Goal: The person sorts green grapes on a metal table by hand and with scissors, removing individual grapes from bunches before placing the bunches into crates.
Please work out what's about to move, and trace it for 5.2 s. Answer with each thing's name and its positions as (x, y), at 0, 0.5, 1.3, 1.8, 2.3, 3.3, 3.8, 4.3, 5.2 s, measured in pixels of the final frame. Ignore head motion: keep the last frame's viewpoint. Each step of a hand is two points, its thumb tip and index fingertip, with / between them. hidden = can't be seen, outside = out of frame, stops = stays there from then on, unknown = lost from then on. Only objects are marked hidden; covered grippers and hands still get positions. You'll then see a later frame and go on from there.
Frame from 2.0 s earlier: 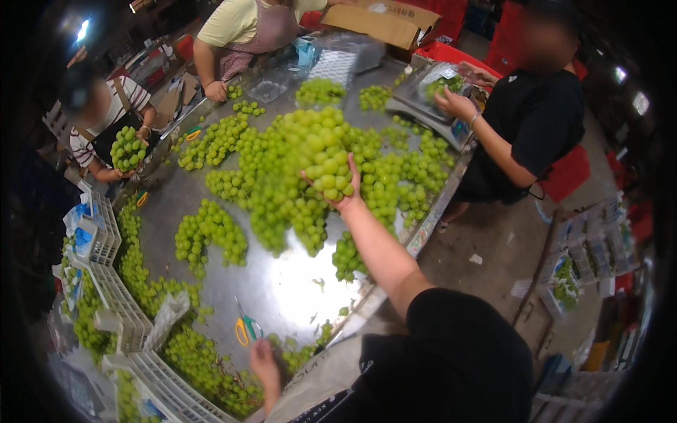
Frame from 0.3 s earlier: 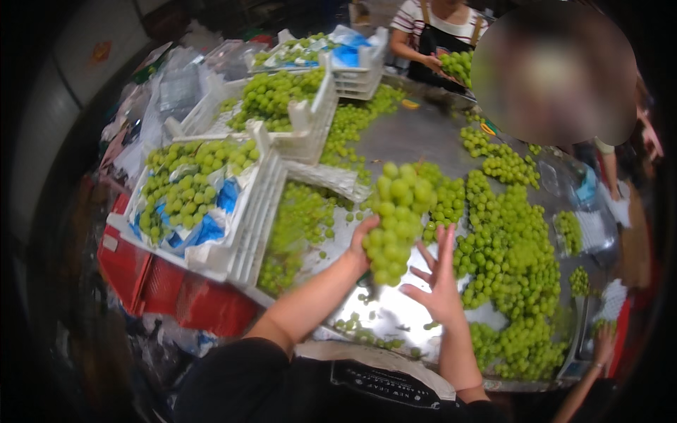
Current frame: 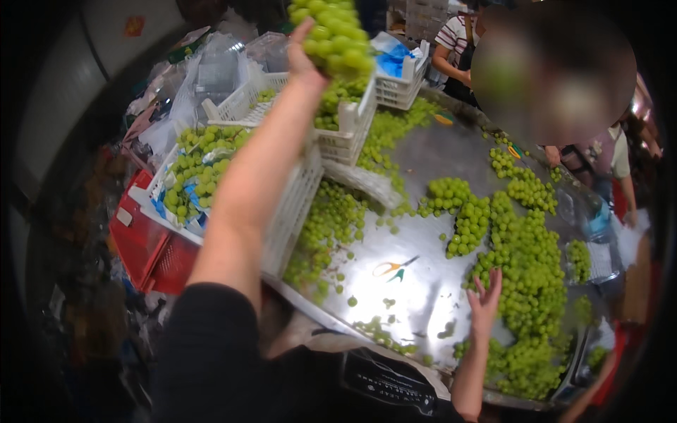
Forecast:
tapered green grape bunch: (334, 37) (253, 80) (266, 111) (261, 107) (261, 107) (261, 107) (261, 107) (261, 107) hidden
large green grape bunch: (209, 182) (209, 182) (209, 182) (209, 182) (216, 182) (220, 126) (297, 155) (370, 171) (426, 212)
left hand: (310, 17)/(330, 18) (247, 70)/(255, 72) (278, 98)/(278, 95) (219, 164)/(227, 155) (215, 175)/(215, 171) (228, 58)/(228, 62) (302, 44)/(325, 55) (354, 135)/(389, 157) (419, 185)/(436, 203)
right hand: (470, 287)/(501, 267) (398, 293)/(434, 281) (365, 304)/(401, 301) (259, 229)/(266, 201) (255, 223)/(255, 228) (255, 135)/(251, 115) (354, 166)/(319, 135) (393, 214)/(414, 193) (462, 226)/(459, 203)

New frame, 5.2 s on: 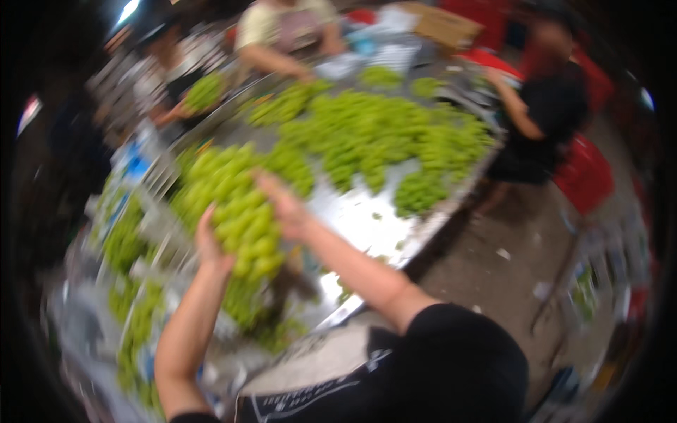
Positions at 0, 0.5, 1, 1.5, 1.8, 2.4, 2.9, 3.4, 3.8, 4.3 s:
large green grape bunch: (237, 209) (234, 211) (273, 197) (277, 215) (280, 228) (288, 259) (304, 253) (310, 217) (319, 228) (317, 229)
left hand: (212, 206)/(236, 197) (204, 209)/(227, 200) (246, 235)/(221, 198) (265, 257)/(251, 213) (258, 255)/(253, 231) (243, 271)/(232, 247) (248, 283)/(234, 248) (290, 225)/(294, 225) (306, 239)/(311, 236) (300, 270)/(288, 263)
right hand: (262, 181)/(246, 176) (267, 173)/(250, 174) (303, 176)/(259, 188) unknown

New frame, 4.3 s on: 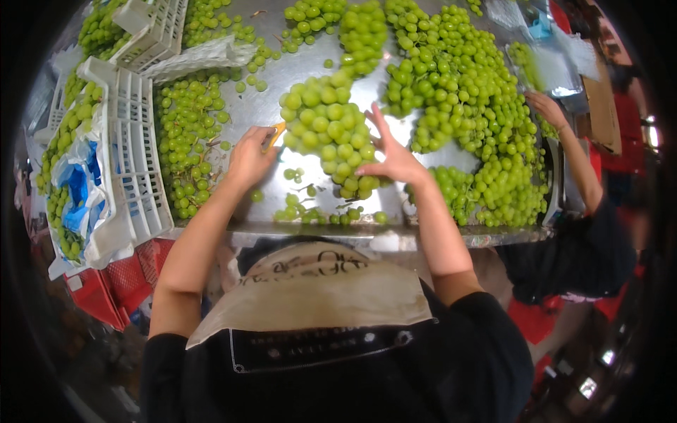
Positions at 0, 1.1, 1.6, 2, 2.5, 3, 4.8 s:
large green grape bunch: (330, 129) (330, 129) (338, 129) (358, 120) (354, 127) (342, 130) (341, 124)
green and yellow scissors: (276, 133) (257, 142) (256, 141) (251, 150) stops
left hand: (275, 150)/(272, 131) (257, 161)/(245, 141) (263, 157)/(257, 133) (357, 168)/(333, 125) (327, 175)/(323, 131) (296, 122)/(291, 113) (297, 125)/(293, 107)
right hand: (357, 172)/(374, 105) (368, 195)/(388, 153) (328, 138)/(357, 81) (383, 109)/(382, 97) (365, 108)/(331, 116) (348, 106)/(317, 115) unknown

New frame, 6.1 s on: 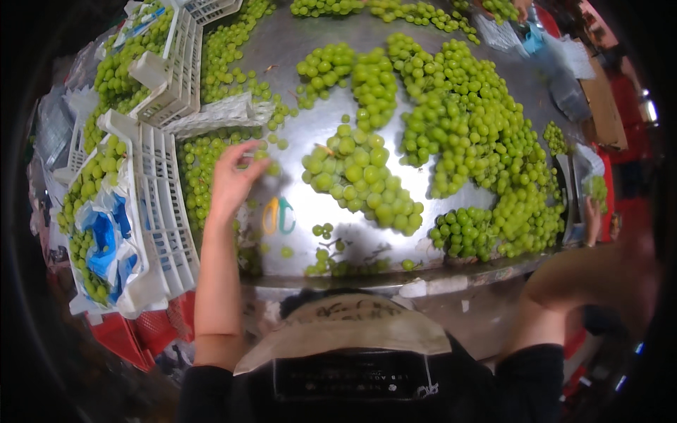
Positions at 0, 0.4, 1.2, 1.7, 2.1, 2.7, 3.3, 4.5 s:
large green grape bunch: (361, 178) (352, 178) hidden hidden (347, 177) (351, 175) (349, 174) (358, 175)
green and yellow scissors: (278, 210) (282, 200) (272, 202) (269, 203) (298, 225) (313, 199) (300, 172) (285, 218)
left hand: (262, 164)/(260, 151) (287, 218)/(280, 204) (272, 214)/(264, 192) (271, 216)/(263, 198) (308, 228)/(305, 218) (305, 197)/(303, 203) (311, 176)/(303, 183) (296, 217)/(301, 214)

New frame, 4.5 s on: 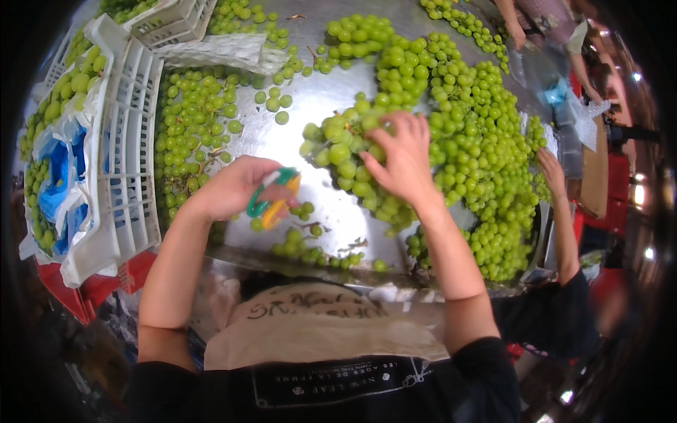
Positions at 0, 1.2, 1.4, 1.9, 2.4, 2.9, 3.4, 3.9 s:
large green grape bunch: (358, 161) (339, 183) (331, 190) (328, 191) (324, 181) (323, 188) (325, 184) (331, 186)
green and yellow scissors: (277, 194) (277, 169) (279, 183) (288, 226) (283, 202) (282, 240) (299, 205) (314, 193)
left hand: (290, 195)/(295, 191) (281, 177)/(288, 163) (287, 187)/(291, 170) (293, 237)/(296, 216) (293, 216)/(294, 194) (295, 242)/(298, 235) (315, 205)/(309, 219) (333, 189)/(326, 202)
right hand: (368, 154)/(374, 136) (335, 223)/(335, 201) (352, 204)/(364, 166) (351, 207)/(360, 167) (329, 218)/(336, 186) (337, 232)/(336, 208) (339, 217)/(339, 182) (337, 215)/(336, 177)

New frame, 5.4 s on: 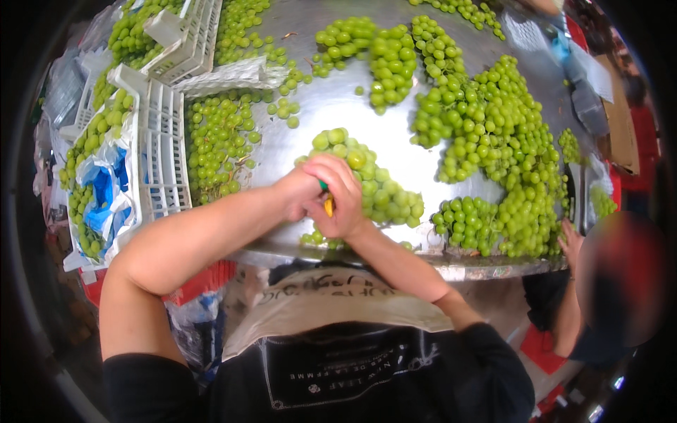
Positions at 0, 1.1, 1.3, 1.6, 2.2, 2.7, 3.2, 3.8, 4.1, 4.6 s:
large green grape bunch: (367, 180) (343, 174) (345, 171) (366, 173) (374, 181) (390, 150) (370, 181) (360, 181) (377, 174) (388, 159)
green and yellow scissors: (326, 195) (265, 216) stops
small green grape cluster: hidden hidden (315, 165) (288, 141) (277, 139) stops
left hand: (330, 171)/(338, 177) (285, 175)/(283, 165) (304, 157)/(304, 155) (274, 150)/(278, 156) (354, 200)/(332, 163) (359, 213)/(331, 137) (343, 186)/(374, 145) (308, 168)/(318, 120) (301, 153)/(299, 119) (336, 170)/(334, 137)
right hand: (298, 206)/(310, 165) (360, 216)/(376, 148) (364, 212)/(380, 145) (372, 197)/(386, 137) (395, 166)/(375, 163) (422, 178)/(403, 129) (383, 209)/(367, 145) (385, 205)/(367, 147) (416, 158)/(386, 141) (432, 147)/(395, 128)

